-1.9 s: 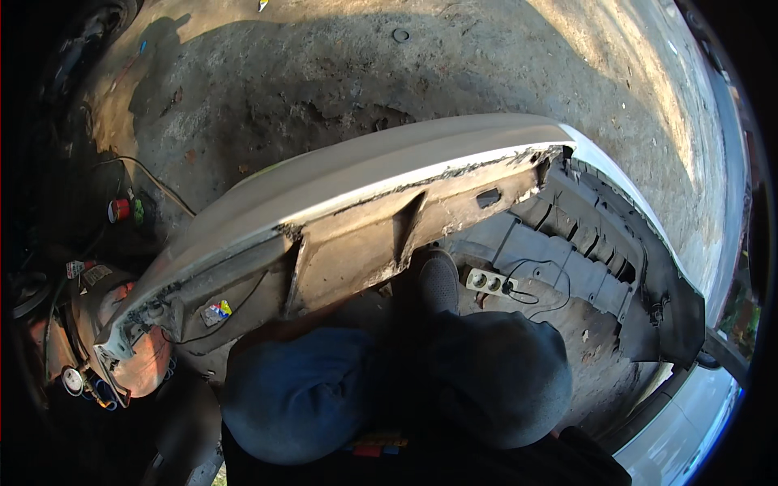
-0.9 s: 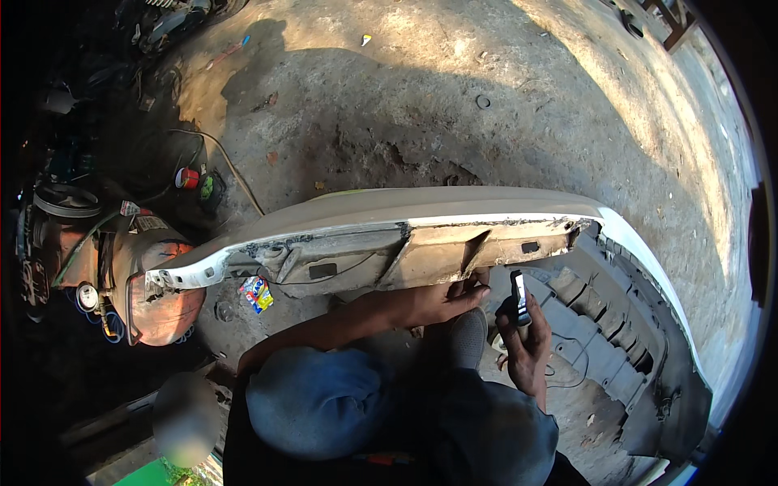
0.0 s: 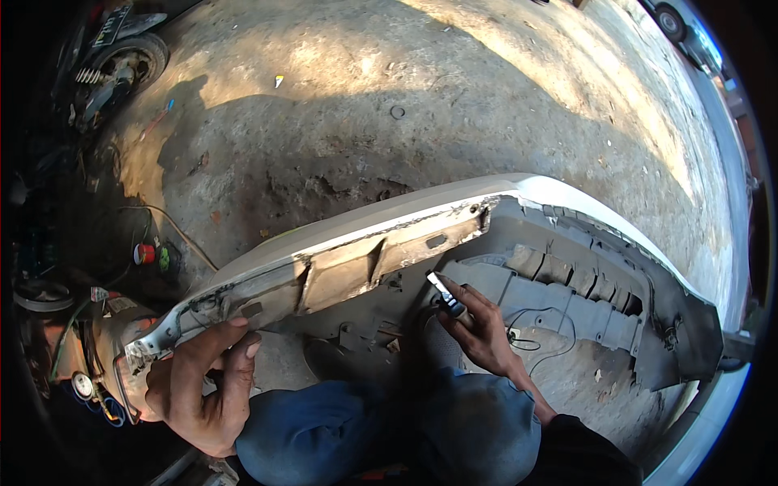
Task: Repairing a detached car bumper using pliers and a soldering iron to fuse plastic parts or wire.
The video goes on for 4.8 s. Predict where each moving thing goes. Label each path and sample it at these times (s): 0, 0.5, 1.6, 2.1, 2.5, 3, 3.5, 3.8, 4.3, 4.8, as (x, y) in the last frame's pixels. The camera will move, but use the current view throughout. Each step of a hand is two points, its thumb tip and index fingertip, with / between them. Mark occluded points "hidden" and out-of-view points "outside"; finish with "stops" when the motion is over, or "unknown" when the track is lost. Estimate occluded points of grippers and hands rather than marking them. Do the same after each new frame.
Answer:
metal pliers with dark teal handles: (447, 298) (510, 318) (506, 310) (501, 304) (499, 304) (490, 309) (487, 311) (486, 312) (490, 296) (479, 312)
thin metal wire: hidden (439, 406) (470, 299) (464, 314) (480, 298) (477, 299) (475, 297) (473, 293) (454, 288) (452, 294)
left hand: (244, 345)/(220, 322) (402, 408)/(378, 395) (452, 295)/(442, 330) (458, 308)/(454, 324) (472, 317)/(479, 326) (474, 328)/(480, 332) (470, 311)/(474, 335) (468, 306)/(467, 331) (452, 297)/(446, 327) (455, 306)/(430, 330)
right hand: (445, 318)/(444, 277) (471, 333)/(483, 281) (503, 332)/(504, 269) (497, 323)/(501, 262) (497, 324)/(502, 264) (478, 321)/(495, 267) (478, 326)/(491, 273) (478, 327)/(489, 274) (468, 307)/(490, 250) (463, 329)/(470, 273)

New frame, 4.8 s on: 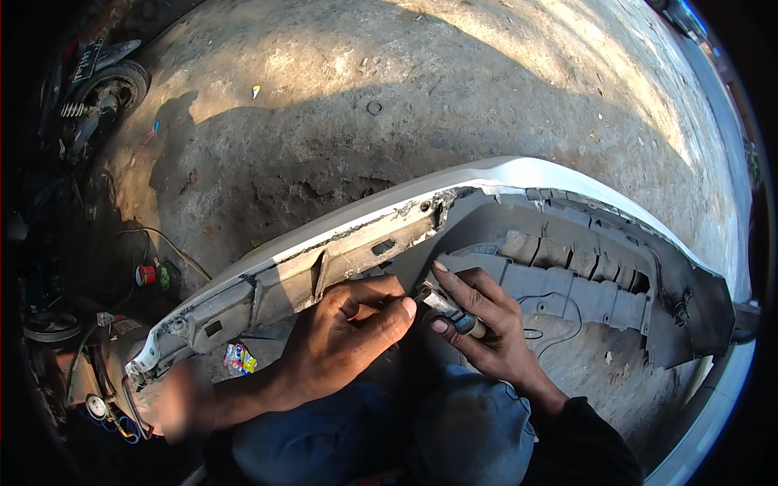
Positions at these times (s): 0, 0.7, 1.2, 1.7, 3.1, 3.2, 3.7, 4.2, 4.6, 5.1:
metal pliers with dark teal handles: (451, 310) (443, 316) (446, 323) (443, 321) (433, 311) (430, 312) (416, 314) (432, 325) (432, 307) (435, 314)
thin metal wire: (412, 295) (408, 302) (409, 319) (408, 314) hidden hidden hidden hidden (412, 297) (420, 311)
left hand: (415, 308)/(392, 335) (417, 327)/(405, 329) (418, 337)/(402, 331) (417, 338)/(403, 329) (431, 301)/(429, 303) (425, 302)/(424, 305) (409, 303)/(405, 304) (421, 319)/(426, 314) (416, 302)/(420, 293) (417, 316)/(419, 306)
right hand: (438, 328)/(436, 270) (446, 332)/(429, 274) (465, 331)/(434, 283) (459, 333)/(431, 282) (437, 327)/(444, 302) (433, 325)/(440, 303) (422, 327)/(424, 306) (432, 344)/(432, 334) (446, 323)/(449, 304) (453, 323)/(453, 306)

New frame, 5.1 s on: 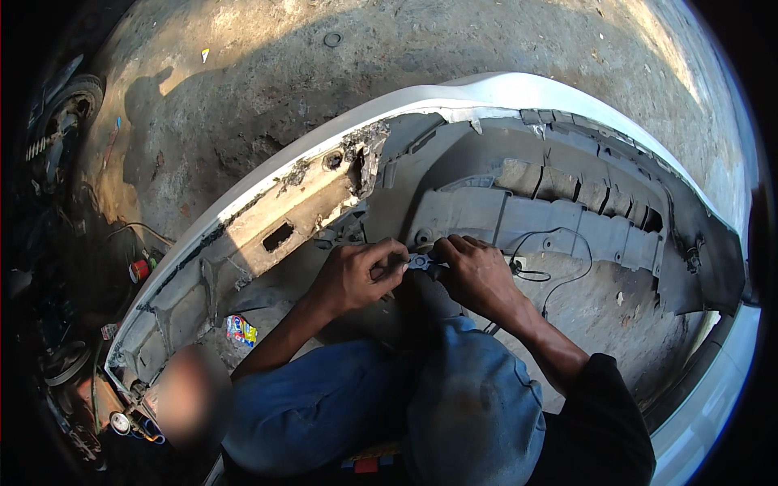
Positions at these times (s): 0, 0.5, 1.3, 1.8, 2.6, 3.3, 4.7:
metal pliers with dark teal handles: (424, 262) (431, 266) (424, 265) (423, 258) (406, 253) (466, 225) hidden
thin metal wire: (405, 262) (395, 245) (390, 243) (390, 234) (384, 217) hidden (375, 275)
left hand: (402, 269)/(403, 257) (383, 239)/(385, 237) (384, 244)/(387, 239) (383, 236)/(389, 231) (380, 226)/(382, 222) (350, 228)/(359, 224) (360, 275)/(364, 262)
right hand: (446, 271)/(444, 253) (433, 296)/(426, 248) (424, 298)/(421, 262) (416, 291)/(417, 272) (397, 281)/(388, 284) (468, 233)/(469, 209) (388, 284)/(389, 269)

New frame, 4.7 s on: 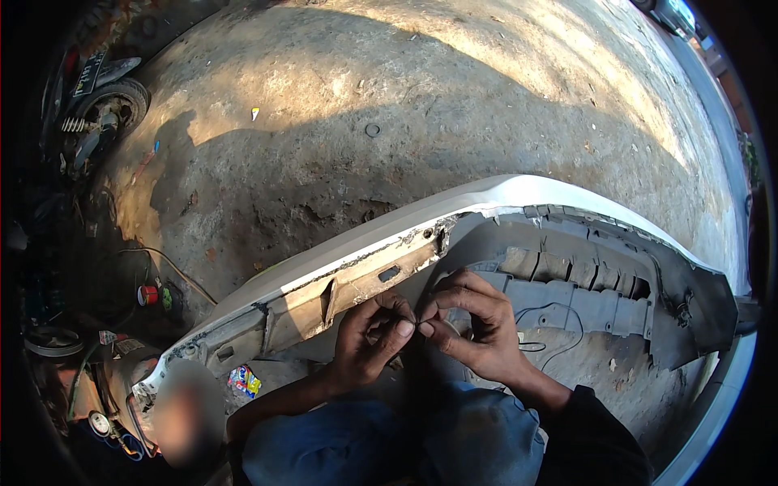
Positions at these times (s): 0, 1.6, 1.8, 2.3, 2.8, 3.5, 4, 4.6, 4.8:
thin metal wire: (417, 323) (394, 237) (389, 241) (381, 243) (379, 241) (387, 251) hidden hidden hidden
left hand: (406, 322)/(406, 315) (359, 264)/(347, 240) (359, 260)/(344, 239) (361, 263)/(344, 240) (364, 254)/(342, 239) (364, 268)/(360, 253) (344, 271)/(338, 265) (341, 267)/(334, 255) (360, 267)/(356, 253)
right hand: (426, 330)/(429, 318) (426, 250)/(414, 231) (433, 258)/(420, 238) (419, 266)/(411, 248) (413, 258)/(416, 233) (409, 243)/(415, 220) (378, 270)/(402, 235) (355, 276)/(393, 250) (390, 258)/(408, 231)

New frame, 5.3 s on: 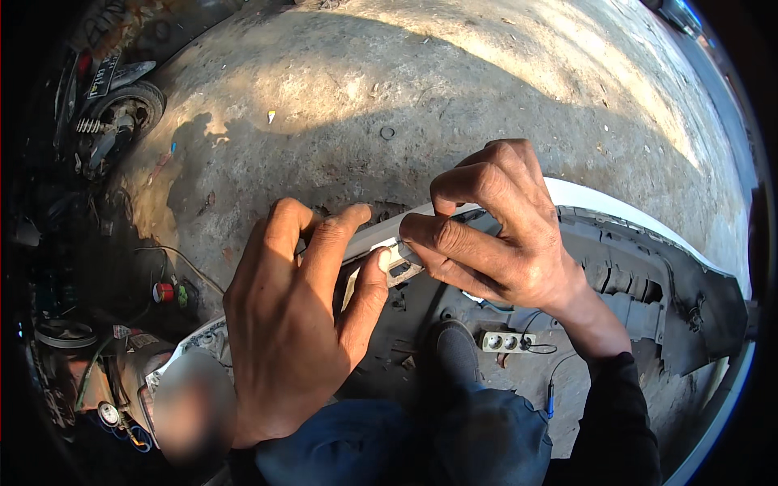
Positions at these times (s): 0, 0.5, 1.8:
left hand: (364, 260)/(357, 216) (373, 269)/(362, 236) (365, 254)/(364, 230)
right hand: (430, 250)/(427, 227) (423, 252)/(416, 229) (444, 279)/(444, 254)

